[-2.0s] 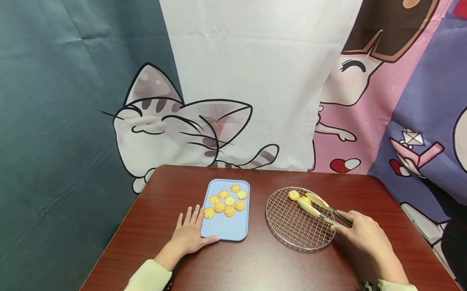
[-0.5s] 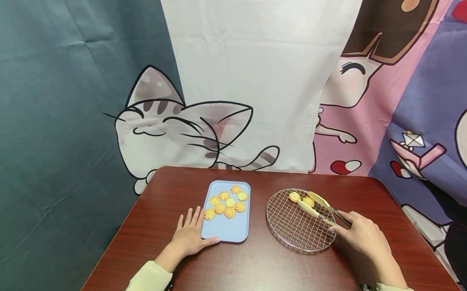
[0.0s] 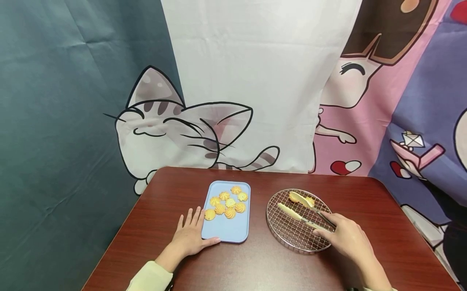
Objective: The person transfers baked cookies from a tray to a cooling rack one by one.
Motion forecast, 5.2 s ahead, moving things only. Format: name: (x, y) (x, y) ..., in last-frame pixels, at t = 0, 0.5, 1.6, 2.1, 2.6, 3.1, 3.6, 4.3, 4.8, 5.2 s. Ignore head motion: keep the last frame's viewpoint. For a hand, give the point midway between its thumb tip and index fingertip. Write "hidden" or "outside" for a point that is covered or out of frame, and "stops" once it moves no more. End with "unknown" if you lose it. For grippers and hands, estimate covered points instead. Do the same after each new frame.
metal tongs with yellow tips: (307, 215) (291, 219) (268, 219) (264, 216) (262, 212) (260, 210) (259, 210) (263, 213) (268, 215) (277, 216)
golden swirl cookie: (240, 208) (240, 208) (240, 208) (240, 208) (240, 208) (240, 208) (239, 207) (241, 208) (247, 210) (254, 209)
right hand: (318, 223) (300, 225) (276, 225) (271, 222) (268, 218) (266, 214) (265, 213) (270, 218) (277, 221) (287, 222)

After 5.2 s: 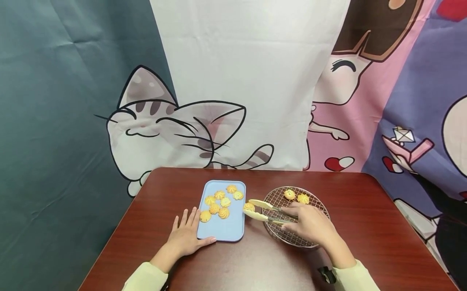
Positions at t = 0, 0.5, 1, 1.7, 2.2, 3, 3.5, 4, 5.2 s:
metal tongs with yellow tips: (271, 214) (283, 216) (295, 215) (308, 215) (323, 217) (336, 220) (339, 220) (339, 219) (321, 216)
golden swirl cookie: (249, 208) (260, 207) (272, 205) (283, 204) (297, 204) (310, 207) (314, 208) stops
right hand: (281, 219) (294, 222) (306, 221) (318, 223) (333, 226) (346, 231) (351, 231) (351, 229) (331, 225)

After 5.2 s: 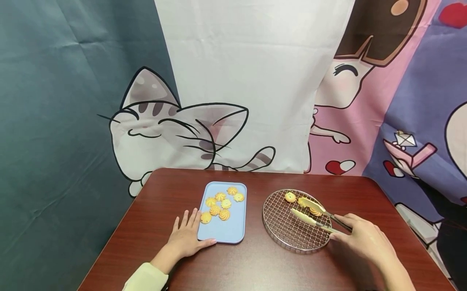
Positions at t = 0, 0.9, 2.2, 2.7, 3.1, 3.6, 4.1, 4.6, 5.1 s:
metal tongs with yellow tips: (322, 219) (292, 218) (262, 219) (254, 222) (250, 222) (247, 223) stops
right hand: (332, 228) (301, 223) (271, 225) (263, 226) (258, 227) (254, 228) stops

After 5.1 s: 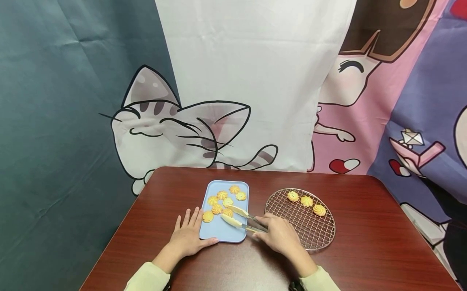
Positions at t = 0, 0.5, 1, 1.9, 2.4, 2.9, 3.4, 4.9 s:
metal tongs with yellow tips: (247, 221) (247, 221) (253, 218) (271, 214) (283, 213) (293, 212) (298, 210) (299, 211)
golden swirl cookie: (228, 213) (228, 212) (231, 208) (249, 201) (262, 199) (272, 198) (278, 196) (281, 198)
right hand: (254, 228) (255, 227) (259, 225) (278, 221) (291, 219) (301, 219) (307, 218) (308, 218)

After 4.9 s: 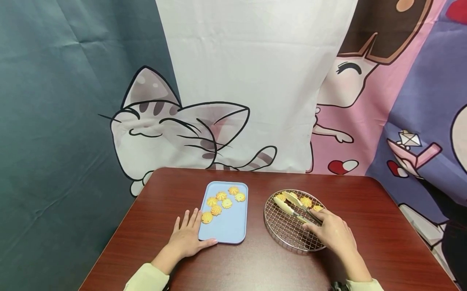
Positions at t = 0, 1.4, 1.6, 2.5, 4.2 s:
metal tongs with yellow tips: (298, 212) (297, 211) (291, 210) (270, 204) (256, 200)
right hand: (307, 219) (305, 218) (299, 217) (278, 209) (260, 203)

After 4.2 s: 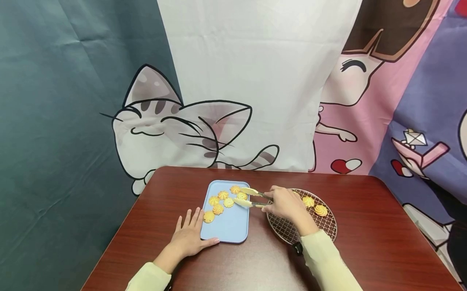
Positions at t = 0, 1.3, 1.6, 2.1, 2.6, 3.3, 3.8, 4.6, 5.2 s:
metal tongs with yellow tips: (258, 200) (257, 199) (257, 199) (257, 200) (257, 200) (258, 200) (261, 202) (275, 207) (288, 211)
pale yellow flower-shaped cookie: (242, 196) (242, 196) (242, 196) (242, 198) (242, 199) (240, 198) (242, 198) (255, 200) (267, 202)
right hand: (262, 203) (262, 203) (262, 203) (263, 204) (263, 203) (262, 204) (267, 206) (284, 212) (298, 218)

